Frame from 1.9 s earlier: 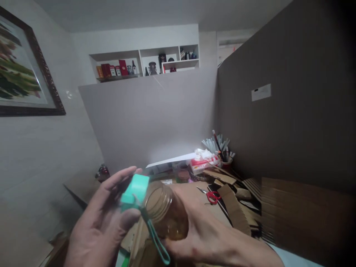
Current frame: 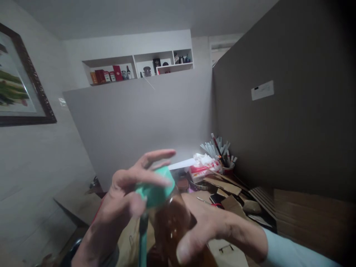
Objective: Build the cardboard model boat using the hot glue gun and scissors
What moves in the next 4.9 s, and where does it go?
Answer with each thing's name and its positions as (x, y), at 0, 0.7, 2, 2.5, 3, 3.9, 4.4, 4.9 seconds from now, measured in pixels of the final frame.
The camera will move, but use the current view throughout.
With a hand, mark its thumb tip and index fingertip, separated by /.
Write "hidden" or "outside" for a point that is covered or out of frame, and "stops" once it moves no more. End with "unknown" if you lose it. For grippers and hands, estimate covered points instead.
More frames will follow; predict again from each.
clear bottle of tea: (175, 231) (175, 192) (171, 176) (162, 177) (160, 182) (163, 176) (163, 178) (164, 180)
mint green bottle lid with strap: hidden (160, 157) (166, 155) (159, 161) (156, 165) (161, 159) (160, 161) (160, 164)
printed reference picture sheet: (177, 168) (177, 168) (168, 166) (170, 164) (166, 163) (168, 161) (167, 161) (169, 165)
left hand: (155, 197)/(174, 181) (156, 157)/(156, 149) (156, 173)/(154, 168) (153, 168)/(151, 164) (149, 163)/(146, 160) (153, 169)/(151, 163) (155, 170)/(154, 164) (157, 170)/(156, 162)
right hand: outside/(169, 245) (160, 195)/(163, 185) (162, 166)/(161, 164) (157, 168)/(157, 168) (156, 172)/(157, 171) (159, 170)/(162, 167) (158, 171)/(160, 169) (158, 178)/(159, 174)

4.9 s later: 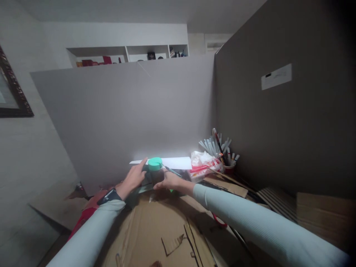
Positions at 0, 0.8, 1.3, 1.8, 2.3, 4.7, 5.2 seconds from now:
printed reference picture sheet: (165, 165) (162, 157) (164, 160) (162, 169) stops
left hand: (150, 170)/(150, 161) (147, 165)/(145, 159) (145, 167)/(143, 160) (129, 199)/(129, 187) outside unknown
right hand: (153, 179)/(153, 174) (174, 151)/(175, 147) (181, 153)/(182, 149) (191, 165)/(191, 160) unknown

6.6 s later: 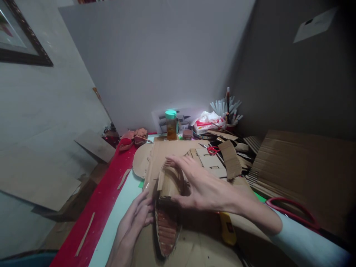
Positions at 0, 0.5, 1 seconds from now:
left hand: (145, 198)/(147, 191) (159, 198)/(154, 187) unknown

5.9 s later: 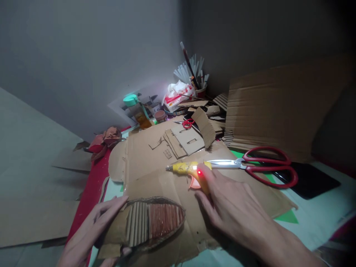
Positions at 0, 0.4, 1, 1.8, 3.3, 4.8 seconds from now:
cardboard model boat: hidden (137, 223) (134, 223) (132, 222) stops
yellow hot glue gun: (194, 173) (192, 178) (174, 195) hidden (161, 213) (159, 191)
right hand: (202, 189)/(200, 177) (205, 190)/(208, 181) (183, 214)/(178, 210) unknown

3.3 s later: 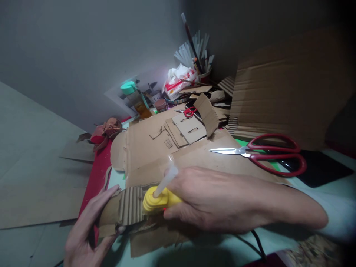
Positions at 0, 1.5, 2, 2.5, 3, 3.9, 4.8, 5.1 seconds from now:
cardboard model boat: (130, 209) (132, 208) (133, 210) (137, 209) (141, 207) (134, 203) stops
yellow hot glue gun: (160, 200) (158, 179) (164, 169) (170, 158) (178, 146) (178, 140) (165, 169) (159, 168)
left hand: (119, 221)/(115, 192) (118, 221)/(115, 192) (121, 224)/(117, 193) (127, 224)/(122, 193) (129, 223)/(127, 193) (118, 214)/(117, 187) (127, 214)/(123, 187) (128, 212)/(122, 186)
right hand: (163, 215)/(181, 214) (157, 189)/(173, 190) unknown

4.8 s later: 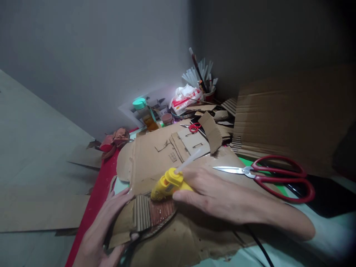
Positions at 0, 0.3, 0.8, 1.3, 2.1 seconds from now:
yellow hot glue gun: (170, 185) (165, 184) (161, 187) (160, 191) (163, 205)
right hand: (171, 192)/(171, 195) (162, 193)/(172, 196) (158, 195)/(173, 200) (159, 202)/(175, 203) (165, 218)/(178, 218)

